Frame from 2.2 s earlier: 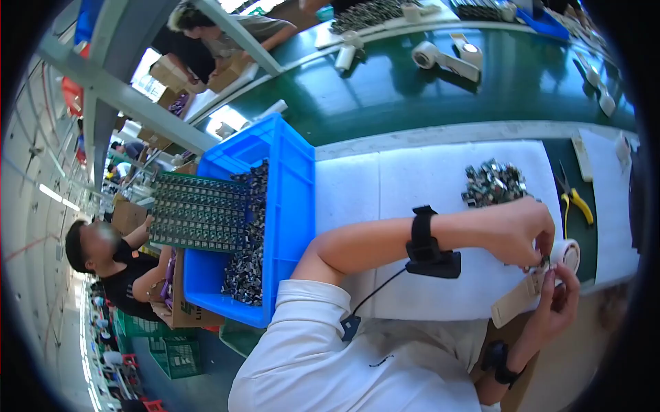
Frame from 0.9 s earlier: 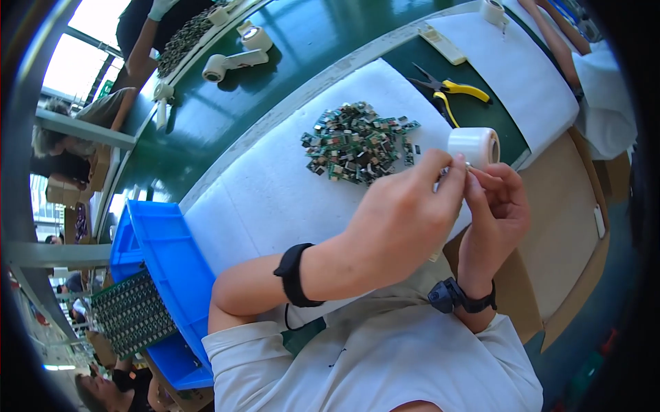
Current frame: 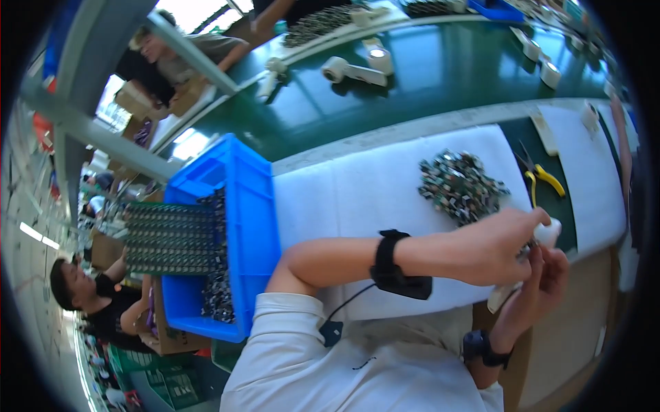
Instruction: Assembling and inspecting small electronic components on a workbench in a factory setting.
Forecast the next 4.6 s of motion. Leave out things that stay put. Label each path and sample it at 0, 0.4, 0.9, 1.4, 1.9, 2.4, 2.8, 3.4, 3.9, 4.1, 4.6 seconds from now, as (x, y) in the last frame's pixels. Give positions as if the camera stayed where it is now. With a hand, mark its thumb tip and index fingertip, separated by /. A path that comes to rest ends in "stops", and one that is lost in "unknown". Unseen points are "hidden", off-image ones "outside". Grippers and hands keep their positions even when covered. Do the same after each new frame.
white handheld fan with open handle: (534, 252) (542, 236) (552, 247) (559, 234) (564, 231) (562, 224) (561, 221) (558, 223) (556, 222) (556, 220) (563, 210)
small green circuit board: (526, 250) (532, 216) hidden hidden hidden hidden hidden hidden hidden hidden hidden
left hand: (526, 264)/(540, 226) (535, 246)/(550, 198) (526, 258)/(558, 213) (529, 263)/(570, 236) (528, 273)/(564, 266) (524, 269)/(560, 258) (528, 258)/(563, 241) (524, 263)/(552, 249) (524, 273)/(551, 255) (524, 262)/(555, 240) (524, 263)/(559, 243)
right hand: (536, 255)/(545, 250) (554, 256)/(563, 245) (539, 260)/(546, 245) (525, 220)/(554, 198) (524, 217)/(571, 210) (537, 240)/(559, 226) (543, 237)/(557, 220) (532, 236)/(549, 226) (536, 243)/(549, 225) (536, 241)/(550, 224) (539, 235)/(546, 215)

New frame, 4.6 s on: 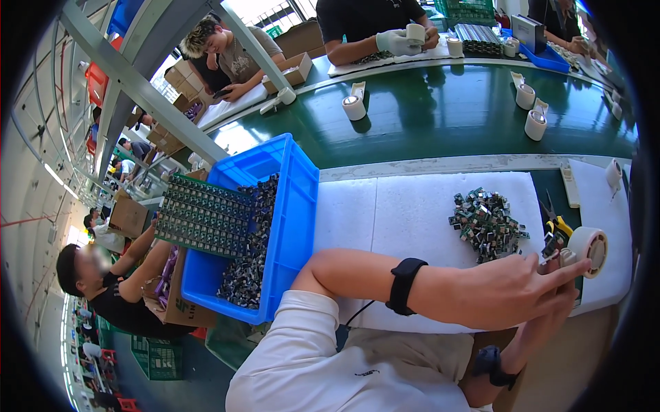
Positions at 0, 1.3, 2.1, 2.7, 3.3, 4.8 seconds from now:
white handheld fan with open handle: (574, 257) (373, 92) (366, 108) (366, 108) (366, 108) hidden
white handheld fan with open handle: (355, 103) (355, 103) (312, 89) (538, 270) (548, 294) (437, 292)
small green circuit board: hidden hidden hidden hidden (491, 261) (412, 311)
left hand: (532, 301)/(566, 288) (384, 102)/(388, 95) (316, 103)/(297, 103) (516, 237)/(544, 239) (486, 283)/(499, 271) (398, 312)/(411, 304)
right hand: (550, 282)/(559, 265) (511, 260)/(507, 261) (512, 256)/(509, 259) (577, 270)/(563, 249) (553, 320)/(546, 302) (426, 317)/(420, 303)

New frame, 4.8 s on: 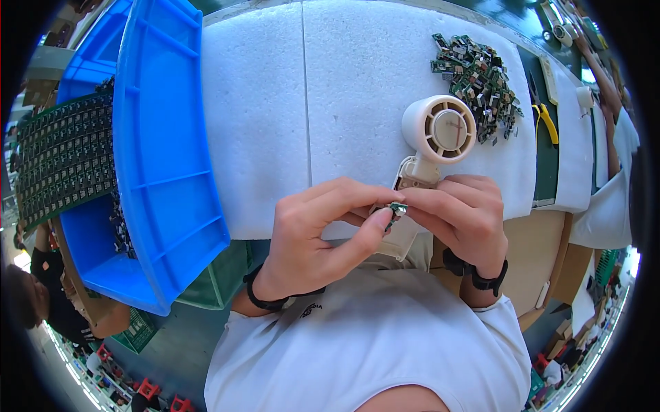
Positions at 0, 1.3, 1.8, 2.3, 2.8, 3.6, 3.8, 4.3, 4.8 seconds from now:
small green circuit board: (395, 209) (364, 175) (382, 188) (387, 201) (395, 212) (396, 184) (394, 180) (394, 183) (378, 187)
left hand: (372, 212)/(391, 196) (359, 189)/(365, 157) (371, 192)/(383, 167) (372, 205)/(393, 181) (375, 211)/(398, 187) (377, 200)/(389, 170) (377, 195)/(390, 168) (378, 199)/(391, 171) (367, 196)/(379, 176)
right hand: (408, 211)/(402, 192) (406, 189)/(401, 178) (411, 188)/(413, 182) (409, 201)/(410, 188) (409, 209)/(407, 190) (407, 227)/(413, 214) (396, 223)/(406, 212) (423, 197)/(431, 187) (414, 192)/(430, 179)

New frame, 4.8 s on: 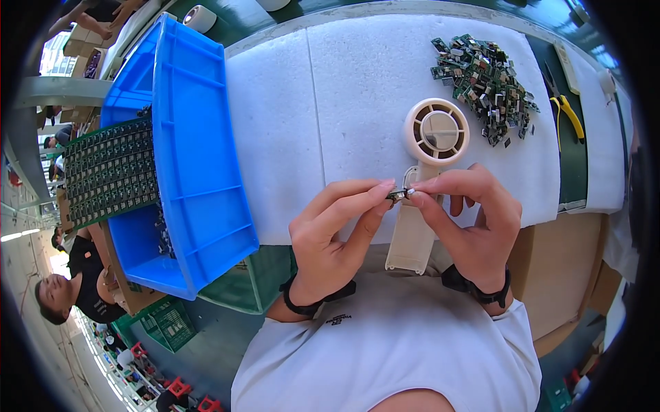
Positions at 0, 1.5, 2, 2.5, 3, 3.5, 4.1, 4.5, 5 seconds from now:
white handheld fan with open handle: (426, 177) (426, 169) (438, 171) outside hidden hidden hidden hidden hidden
small green circuit board: (398, 195) (398, 195) (383, 201) outside hidden hidden hidden hidden hidden
white handheld fan with open handle: hidden outside outside outside outside outside outside (524, 18) (578, 193)
left hand: (379, 204)/(386, 184) (380, 216)/(386, 194) (394, 232)/(371, 163) outside outside outside outside (627, 147)/(605, 107) (499, 82)/(497, 66)
right hand: (422, 198)/(433, 184) (405, 212)/(435, 224) (400, 215)/(430, 218) (464, 198)/(485, 191) (455, 220)/(475, 219) (457, 217)/(477, 216) (484, 201)/(478, 201) (524, 205)/(561, 177) (546, 177)/(537, 161)

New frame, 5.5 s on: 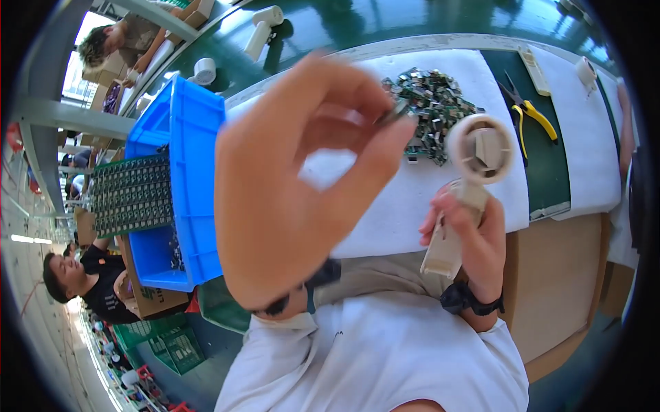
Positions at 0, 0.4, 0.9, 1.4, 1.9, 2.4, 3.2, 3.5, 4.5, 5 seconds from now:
white handheld fan with open handle: (467, 194) (369, 174) (369, 185) (370, 182) (365, 187) (365, 193) (361, 195) (363, 201) stops
small green circuit board: (396, 113) (310, 214) (334, 231) (345, 249) (340, 250) (320, 204) (336, 216) (341, 226) (334, 218) (340, 221)
left hand: (394, 130)/(380, 111) (310, 220)/(310, 200) (330, 238)/(316, 225) (341, 258)/(330, 243) (340, 261)/(324, 244) (324, 218)/(310, 191) (326, 228)/(329, 206) (327, 237)/(334, 215) (327, 231)/(323, 205) (330, 234)/(331, 209)
right hand: (447, 202)/(434, 203) (361, 197)/(366, 187) (370, 230)/(373, 215) (369, 219)/(347, 203) (352, 210)/(341, 196) (354, 214)/(342, 203) (352, 224)/(345, 212) (352, 230)/(354, 215) (354, 230)/(347, 209) (361, 234)/(349, 224)

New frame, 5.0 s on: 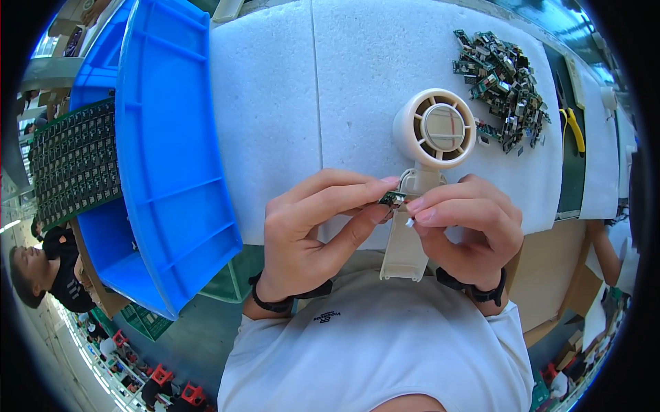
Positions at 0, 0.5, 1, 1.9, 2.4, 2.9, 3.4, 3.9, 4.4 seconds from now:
white handheld fan with open handle: (423, 177) (423, 177) (423, 177) (422, 173) (411, 164) outside outside outside hidden
small green circuit board: (393, 199) (400, 201) (399, 202) (399, 198) (379, 193) hidden hidden hidden hidden
left hand: (373, 214)/(385, 183) (376, 214)/(391, 185) (378, 216)/(396, 189) (374, 209)/(393, 192) (399, 236)/(374, 134) outside outside outside unknown
right hand: (420, 220)/(428, 215) (418, 207)/(431, 190) (417, 205)/(432, 191) (406, 218)/(450, 231) (420, 213)/(460, 221) (520, 178)/(536, 195) (512, 184)/(526, 200) (515, 163)/(521, 182) (589, 184)/(563, 158)

